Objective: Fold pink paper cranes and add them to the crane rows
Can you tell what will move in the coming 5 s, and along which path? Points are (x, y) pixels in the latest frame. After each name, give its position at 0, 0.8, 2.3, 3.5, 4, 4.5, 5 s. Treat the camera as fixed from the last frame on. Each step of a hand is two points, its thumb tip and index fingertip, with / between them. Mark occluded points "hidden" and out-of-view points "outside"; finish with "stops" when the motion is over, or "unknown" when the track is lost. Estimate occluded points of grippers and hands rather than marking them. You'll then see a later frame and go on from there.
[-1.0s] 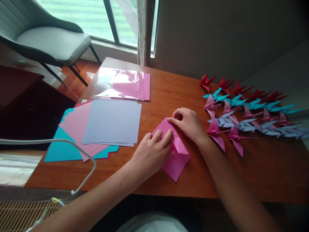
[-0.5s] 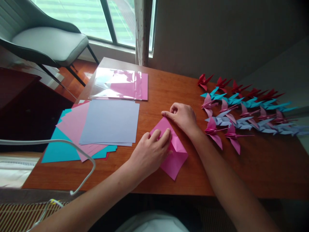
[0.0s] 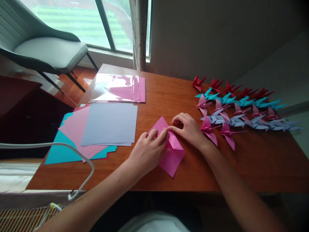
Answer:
left hand: (168, 147)/(168, 134) (167, 147)/(168, 136) (156, 136)/(158, 126) (157, 130)/(148, 118) (161, 129)/(156, 122) (157, 137)/(157, 122) (160, 143)/(165, 124)
right hand: (168, 127)/(174, 126) (161, 115)/(166, 109) (171, 136)/(166, 131) stops

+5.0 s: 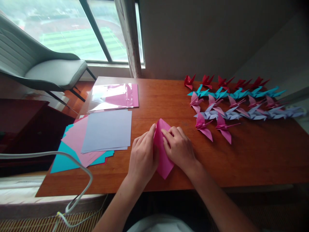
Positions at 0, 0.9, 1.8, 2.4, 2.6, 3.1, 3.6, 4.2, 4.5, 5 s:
left hand: (154, 144)/(156, 125) (171, 159)/(164, 135) (170, 164)/(165, 138) (168, 164)/(165, 138) (167, 164)/(165, 138) unknown
right hand: (164, 138)/(161, 131) (165, 135)/(158, 123) (165, 134)/(160, 122) (164, 134)/(160, 122) (165, 134)/(160, 123) (165, 135)/(160, 123) (165, 137)/(157, 127) (165, 138)/(156, 130) (164, 136)/(158, 126) (165, 133)/(161, 121)

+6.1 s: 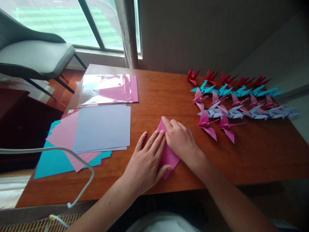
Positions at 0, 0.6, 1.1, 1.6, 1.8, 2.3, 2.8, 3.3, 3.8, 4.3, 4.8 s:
left hand: (171, 164)/(167, 137) (172, 165)/(168, 137) (172, 166)/(168, 137) (174, 168)/(168, 140) (174, 167)/(168, 140) (173, 167)/(168, 140) (174, 167)/(168, 141) (174, 167)/(167, 141) (174, 167)/(167, 141) (173, 167)/(169, 144) (173, 166)/(168, 144)
right hand: (167, 130)/(164, 117) (167, 129)/(164, 116) (168, 133)/(162, 120) (168, 130)/(163, 116) (168, 132)/(162, 119) (166, 136)/(159, 125) (167, 129)/(163, 116) (167, 135)/(160, 123) (167, 139)/(157, 131) (166, 140)/(157, 131) (167, 140)/(155, 134)

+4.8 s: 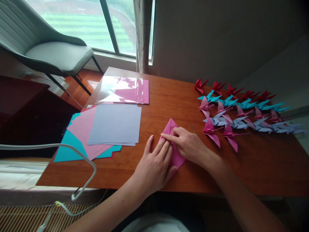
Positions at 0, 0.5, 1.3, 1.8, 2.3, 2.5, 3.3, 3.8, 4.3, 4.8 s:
partly folded bright pink paper: (172, 149) (172, 148) (171, 148) (168, 154) (169, 150) (168, 149) (166, 148) stops
left hand: (177, 166)/(174, 145) (177, 166)/(174, 145) (154, 148)/(161, 131) (156, 133)/(155, 117) (165, 141)/(165, 134) (165, 140)/(167, 130) (167, 137)/(166, 121) (166, 137)/(164, 119) stops
right hand: (172, 142)/(162, 135) (174, 141)/(163, 133) (184, 130)/(182, 119) (183, 140)/(183, 138) (184, 138)/(184, 141) (184, 136)/(186, 145) (181, 143)/(177, 133) (179, 147)/(173, 135) (178, 148)/(170, 139) (177, 149)/(168, 141)

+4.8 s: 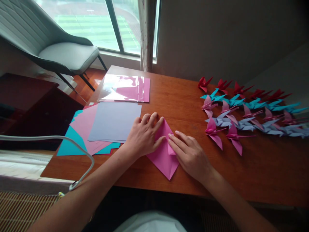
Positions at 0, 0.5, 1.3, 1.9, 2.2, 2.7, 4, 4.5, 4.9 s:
left hand: (165, 136)/(164, 118) (164, 136)/(164, 118) (164, 149)/(168, 137) (164, 149)/(168, 136) (164, 150)/(169, 136) (164, 150)/(169, 136) (159, 150)/(165, 139) stops
right hand: (176, 149)/(167, 140) (176, 149)/(166, 141) (174, 151)/(167, 142) (172, 129)/(171, 128) (170, 130)/(170, 129) (170, 130)/(170, 129) (167, 132)/(169, 127) stops

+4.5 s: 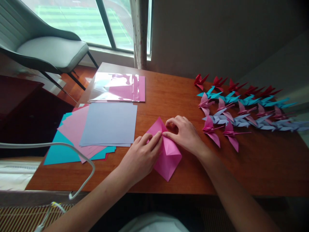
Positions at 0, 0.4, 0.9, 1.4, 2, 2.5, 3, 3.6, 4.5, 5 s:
right hand: (164, 132)/(167, 128) (164, 133)/(167, 128) (167, 131)/(168, 129) (166, 128)/(169, 128) (164, 123)/(169, 127) (162, 116)/(167, 120) (161, 117)/(167, 121) (162, 117)/(167, 121) (164, 125)/(169, 126) (160, 113)/(165, 116)

